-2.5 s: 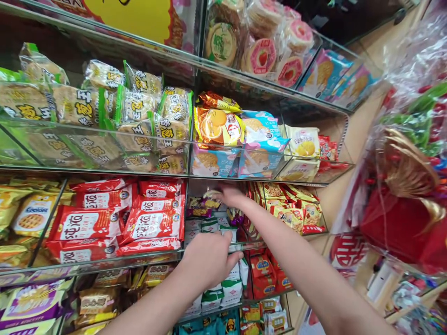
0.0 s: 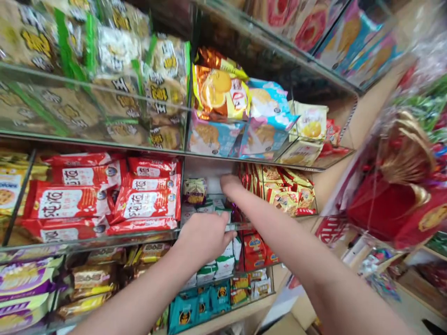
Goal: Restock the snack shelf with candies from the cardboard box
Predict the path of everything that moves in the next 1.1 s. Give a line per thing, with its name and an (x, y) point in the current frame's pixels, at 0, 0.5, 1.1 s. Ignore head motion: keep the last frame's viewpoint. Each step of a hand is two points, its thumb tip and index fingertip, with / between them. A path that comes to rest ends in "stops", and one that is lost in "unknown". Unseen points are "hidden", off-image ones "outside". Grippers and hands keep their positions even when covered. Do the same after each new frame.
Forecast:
purple and cream candy packet: (229, 201) (213, 189) (194, 196)
right hand: (216, 182)/(221, 179) (212, 192)/(205, 179) (191, 205)/(200, 179)

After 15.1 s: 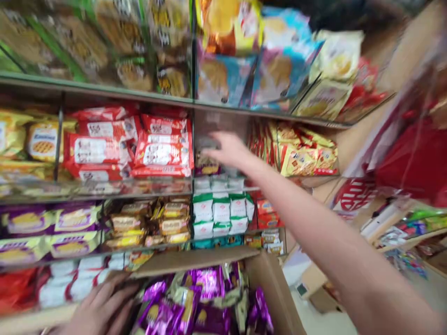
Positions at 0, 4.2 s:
cardboard box of candies: (206, 296) (193, 299)

